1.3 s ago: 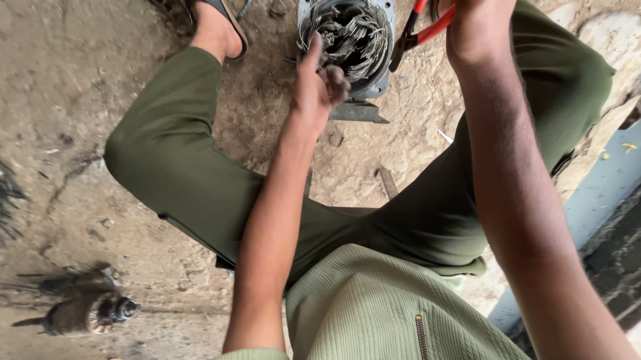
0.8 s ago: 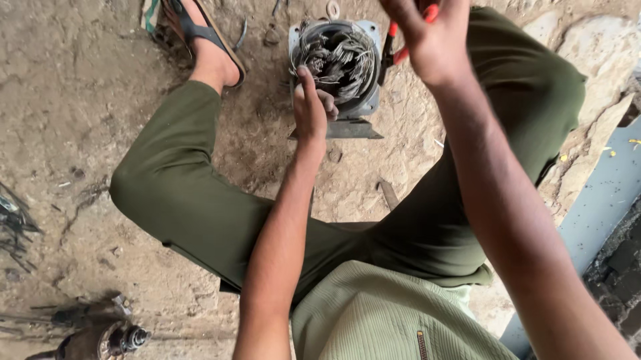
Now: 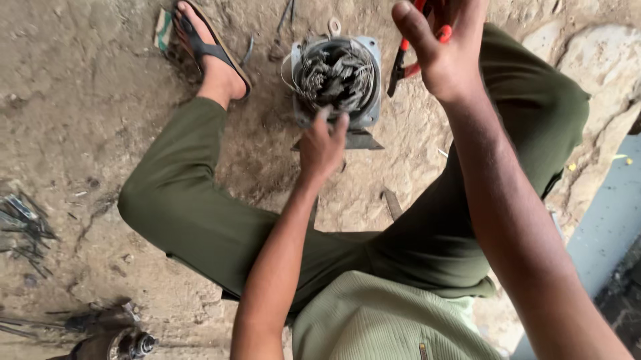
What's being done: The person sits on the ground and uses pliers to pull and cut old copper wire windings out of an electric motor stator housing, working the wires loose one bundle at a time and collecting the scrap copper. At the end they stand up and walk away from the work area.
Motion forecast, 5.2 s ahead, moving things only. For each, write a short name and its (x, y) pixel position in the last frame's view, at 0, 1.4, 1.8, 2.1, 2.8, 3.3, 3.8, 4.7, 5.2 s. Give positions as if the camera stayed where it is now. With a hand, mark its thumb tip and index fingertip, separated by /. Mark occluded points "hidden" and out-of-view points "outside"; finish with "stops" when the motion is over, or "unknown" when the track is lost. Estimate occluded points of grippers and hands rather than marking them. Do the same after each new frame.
red-handled cutting pliers: (409, 60) (408, 66) (415, 62) (414, 61) (433, 54) (438, 54) (416, 61) (413, 65) (419, 64)
left hand: (344, 117)/(327, 109) (433, 100)/(365, 88) (403, 112)/(349, 91) (379, 122)/(330, 100) (409, 101)/(352, 83) (401, 101)/(352, 76) (339, 107)/(333, 95) (344, 98)/(336, 98) (347, 81)/(333, 87)
right hand: (406, 16)/outside (426, 31)/(420, 29) (430, 26)/(435, 38) (415, 16)/outside (442, 7)/outside (447, 5)/outside (420, 9)/outside (420, 20)/outside (444, 21)/outside

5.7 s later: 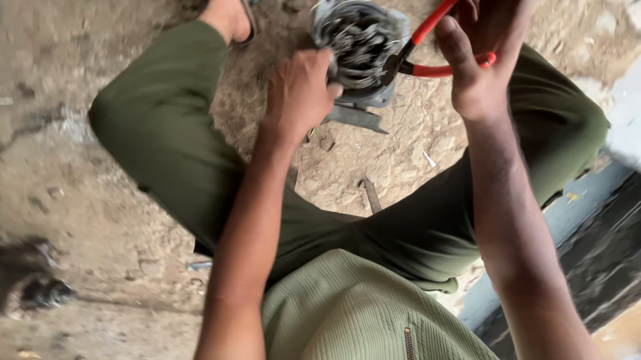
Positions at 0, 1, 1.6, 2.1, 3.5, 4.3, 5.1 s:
red-handled cutting pliers: (423, 58) (397, 49) (394, 55) (397, 58) (423, 80) (448, 45) (437, 54)
motor stator housing with wire windings: (358, 56) (345, 57) (348, 55) (337, 57) (337, 53) (347, 54) (343, 57)
left hand: (340, 89)/(327, 73) (347, 45)/(344, 33) (354, 52)/(349, 27) (385, 97)/(383, 2) (442, 123)/(424, 59) (471, 66)/(454, 11) (463, 76)/(438, 9)
right hand: (442, 28)/outside (405, 49)/outside (389, 59)/outside (391, 69)/(448, 1) (401, 112)/(442, 62) outside (462, 1)/(469, 1)

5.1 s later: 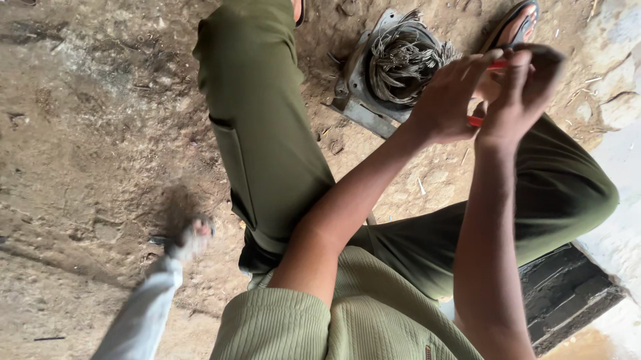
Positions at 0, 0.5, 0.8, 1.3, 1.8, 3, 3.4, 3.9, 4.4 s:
red-handled cutting pliers: (481, 95) (478, 104) (473, 101) (461, 97) (525, 120) (517, 109) (523, 88) (508, 56) (497, 91)
motor stator housing with wire windings: (395, 72) (394, 71) (394, 73) (407, 70) (397, 73) (398, 73) (403, 70) (399, 61) (400, 68)
left hand: (491, 121)/(491, 58) (488, 120)/(483, 92) (484, 127)/(490, 64) (441, 122)/(460, 61) (377, 102)/(391, 85) (364, 39)/(353, 39) (404, 91)/(387, 65) (418, 101)/(394, 59) (464, 107)/(432, 64)
right hand: (523, 57)/(524, 59) (536, 60)/(526, 79) (532, 75)/(527, 70) (526, 58)/(515, 53) outside/(633, 56) (616, 39)/(598, 37) (610, 25)/(619, 20) outside (571, 48)/(559, 39)

